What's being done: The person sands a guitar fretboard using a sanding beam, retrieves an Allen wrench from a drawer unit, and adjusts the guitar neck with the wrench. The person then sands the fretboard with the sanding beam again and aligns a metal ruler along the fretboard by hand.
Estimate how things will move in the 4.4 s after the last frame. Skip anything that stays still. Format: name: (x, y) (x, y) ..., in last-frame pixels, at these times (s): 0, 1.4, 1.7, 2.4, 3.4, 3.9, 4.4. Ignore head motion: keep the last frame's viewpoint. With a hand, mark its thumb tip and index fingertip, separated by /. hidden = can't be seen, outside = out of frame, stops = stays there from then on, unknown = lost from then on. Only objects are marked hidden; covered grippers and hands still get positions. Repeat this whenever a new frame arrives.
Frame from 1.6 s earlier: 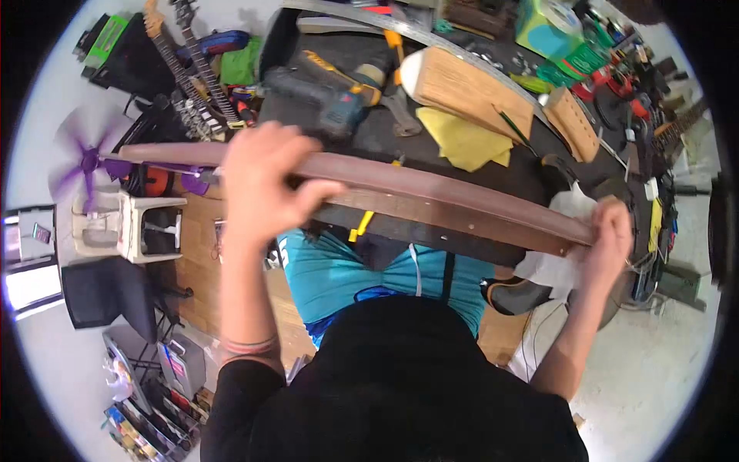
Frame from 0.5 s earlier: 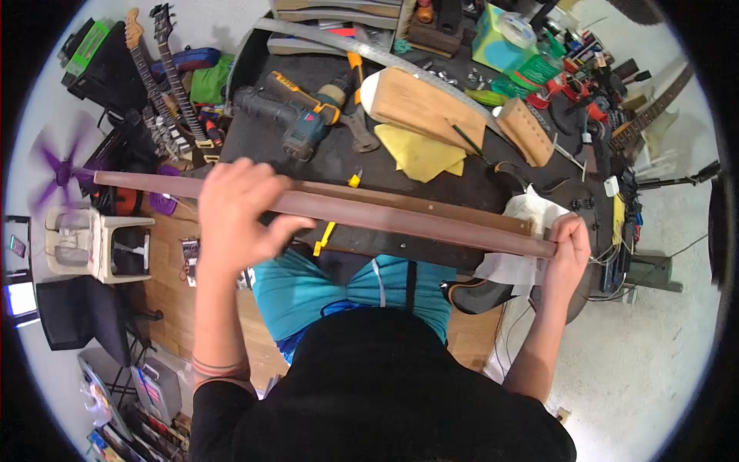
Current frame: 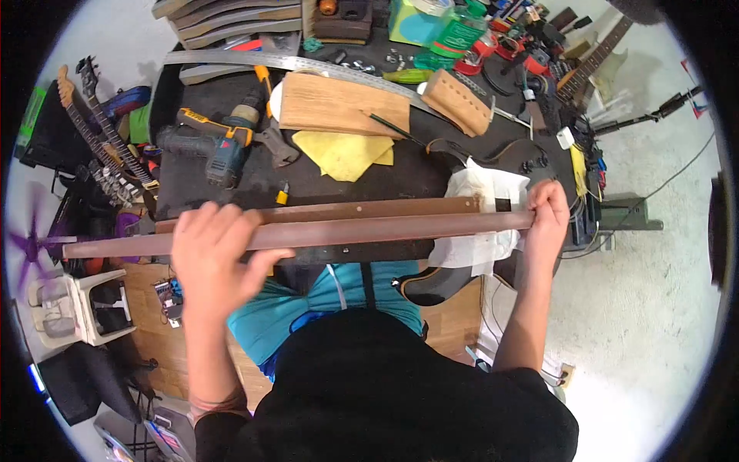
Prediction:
long reddish-brown sanding beam: (303, 234) (300, 212) (290, 211) (291, 207) (287, 209) (294, 210) (271, 217)
left hand: (294, 254)/(252, 227) (283, 233)/(237, 206) (247, 232)/(206, 207) (285, 230)/(255, 197) (265, 233)/(235, 201) (288, 234)/(256, 204) (313, 244)/(277, 220)
right hand: (535, 203)/(538, 207) (528, 191)/(530, 190) (512, 189)/(510, 192) (515, 184)/(517, 186) (500, 183)/(503, 186) (516, 184)/(518, 188) (535, 186)/(542, 191)

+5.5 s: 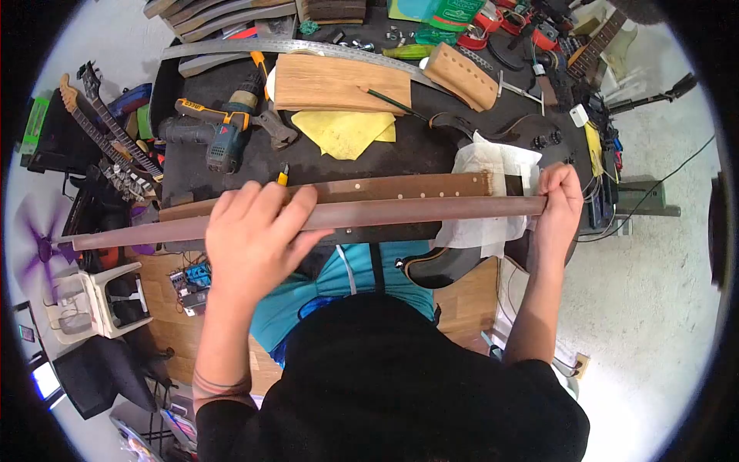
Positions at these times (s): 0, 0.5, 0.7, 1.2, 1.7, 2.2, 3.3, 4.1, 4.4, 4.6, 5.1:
long reddish-brown sanding beam: (312, 216) (290, 224) (311, 190) (80, 239) (154, 326) (172, 307) (184, 304) (198, 297) stops
left hand: (309, 236)/(295, 191) (273, 240)/(257, 196) (332, 220)/(317, 176) (120, 323)/(97, 283) (171, 346)/(177, 331) (178, 322)/(189, 309) (190, 295)/(204, 297) (198, 287)/(208, 289) (195, 283)/(208, 285) (195, 281)/(208, 284) (203, 282)/(211, 285)
right hand: (542, 187)/(545, 190) (514, 192)/(517, 194) (551, 170)/(554, 167) (601, 212)/(589, 185) (377, 325)/(366, 329) (390, 305)/(405, 308) (405, 282)/(395, 289) (387, 282)/(403, 289) stops

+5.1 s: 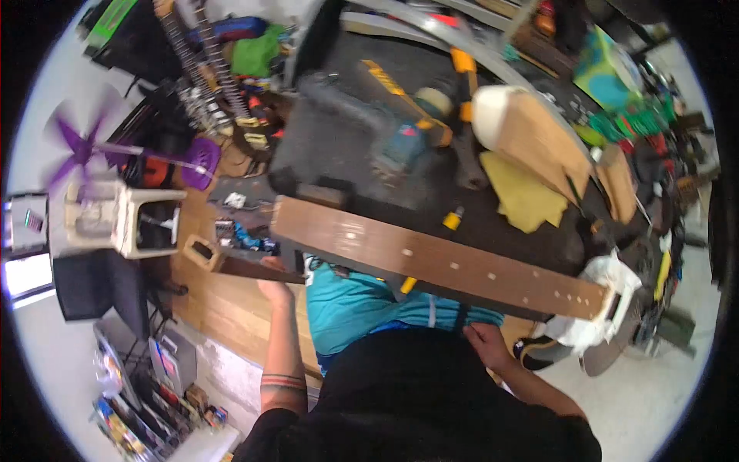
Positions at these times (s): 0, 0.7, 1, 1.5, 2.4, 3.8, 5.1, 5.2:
long reddish-brown sanding beam: (256, 271) (258, 252) (264, 247) (266, 238) (287, 263) (310, 321) stops
long metal ruler: (510, 75) (510, 75) (510, 75) (510, 75) (513, 66) (461, 155) (463, 225) (464, 225)
left hand: (268, 260)/(276, 266) (249, 261)/(265, 250) (252, 258)/(269, 243) (253, 259)/(272, 243) (261, 284)/(281, 275) (179, 309)/(143, 320) (394, 266)/(413, 259) (393, 265)/(412, 258)
right hand: (463, 329)/(472, 339) (467, 341)/(472, 350) (469, 345)/(472, 349) (467, 344)/(472, 350) (571, 101)/(568, 90) (556, 278)/(567, 269) (544, 305)/(551, 299) (545, 306)/(550, 299)

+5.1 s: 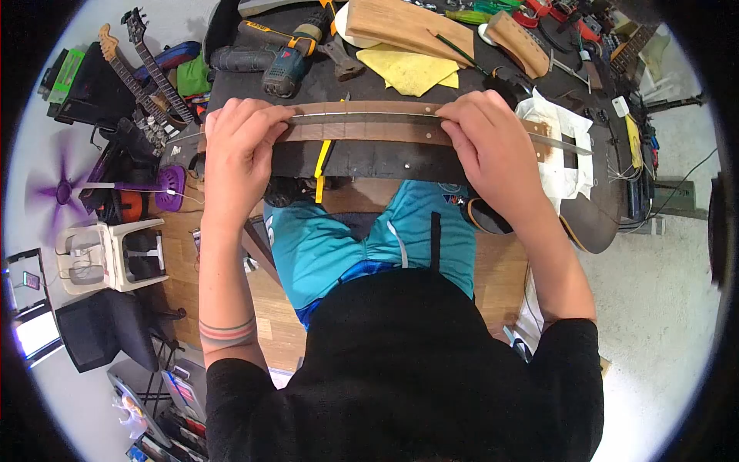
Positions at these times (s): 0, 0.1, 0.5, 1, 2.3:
long metal ruler: (367, 117) (369, 117) (367, 117) (370, 115) (315, 106)
right hand: (449, 130)/(448, 116) (450, 129)/(447, 116) (450, 129)/(449, 118) (451, 129)/(451, 117) (521, 153)/(533, 132)

